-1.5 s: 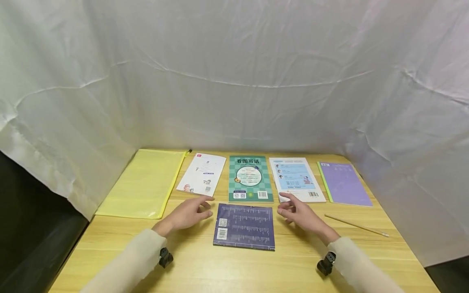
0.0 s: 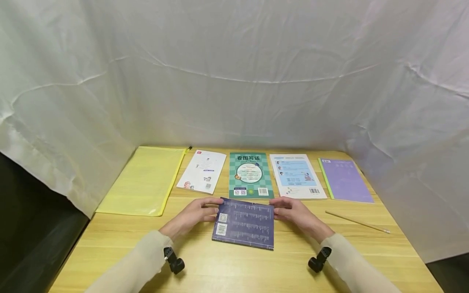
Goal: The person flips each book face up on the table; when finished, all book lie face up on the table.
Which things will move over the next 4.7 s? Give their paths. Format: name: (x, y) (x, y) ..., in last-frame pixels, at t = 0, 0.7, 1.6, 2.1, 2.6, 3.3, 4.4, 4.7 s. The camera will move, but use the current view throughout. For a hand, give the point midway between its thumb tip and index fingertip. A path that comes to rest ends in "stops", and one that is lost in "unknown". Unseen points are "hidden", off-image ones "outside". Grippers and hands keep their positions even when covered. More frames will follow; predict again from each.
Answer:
dark blue book: (244, 223) (243, 220) (242, 219) (243, 216) (243, 215) (247, 208) (250, 199) (250, 199)
left hand: (222, 206) (222, 199) (222, 202) (222, 203) (220, 203) (219, 199) (221, 192) (221, 192)
right hand: (274, 207) (272, 208) (273, 210) (273, 210) (274, 209) (276, 203) (282, 195) (283, 194)

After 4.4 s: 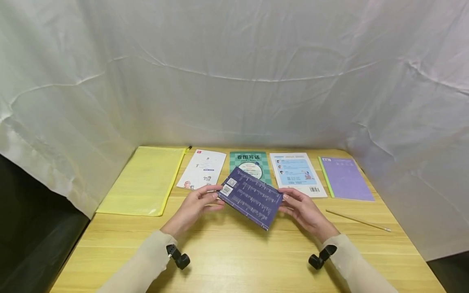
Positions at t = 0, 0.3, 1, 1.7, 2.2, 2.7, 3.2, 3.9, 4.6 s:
right hand: (282, 194) (283, 193) (285, 191) (285, 192) (286, 193) (287, 196) (286, 195) (279, 197) (276, 203)

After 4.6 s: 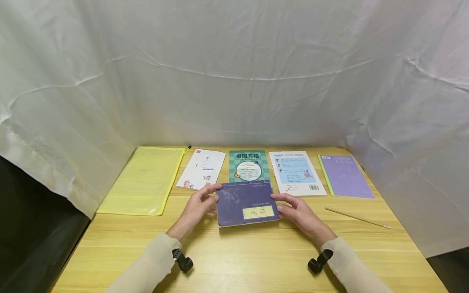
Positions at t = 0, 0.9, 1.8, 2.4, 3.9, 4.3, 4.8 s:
dark blue book: (247, 203) (249, 216) (250, 221) stops
left hand: (221, 192) (223, 207) (226, 209) (224, 211) (231, 192) (230, 191) (225, 187)
right hand: (275, 201) (277, 209) (277, 209) (276, 210) (269, 181) stops

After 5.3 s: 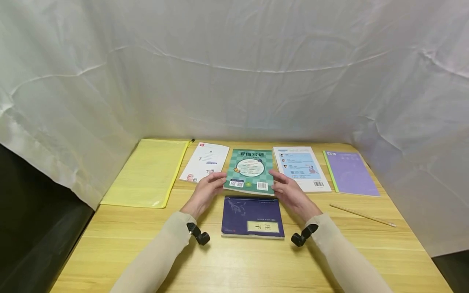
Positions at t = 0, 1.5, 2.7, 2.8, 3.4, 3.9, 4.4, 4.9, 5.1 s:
teal illustrated book: (250, 172) (251, 185) (251, 184) (251, 185) (251, 184) (252, 184) (254, 180) (257, 176) (257, 173)
left hand: (228, 177) (223, 181) (213, 177) (213, 177) (213, 176) stops
right hand: (272, 179) (280, 177) (290, 178) (290, 179) (291, 179) (293, 177) (297, 173) (302, 168) (302, 166)

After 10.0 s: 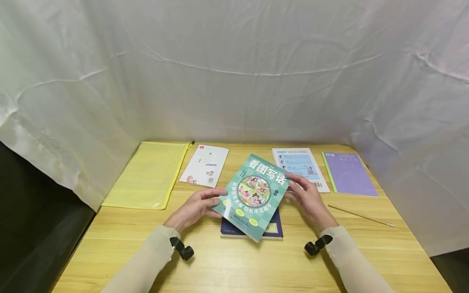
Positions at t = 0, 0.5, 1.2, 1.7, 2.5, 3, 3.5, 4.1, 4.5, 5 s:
teal illustrated book: (252, 195) (253, 190) (253, 189) (250, 181) (249, 166) (251, 170) stops
left hand: (225, 198) (226, 195) (231, 199) (231, 192) (233, 180) (236, 180) (236, 181) (235, 181) (224, 176) (198, 168)
right hand: (288, 178) (282, 181) (280, 183) (273, 187) (271, 182) (273, 183) (274, 182) (276, 181) (273, 175) (253, 169)

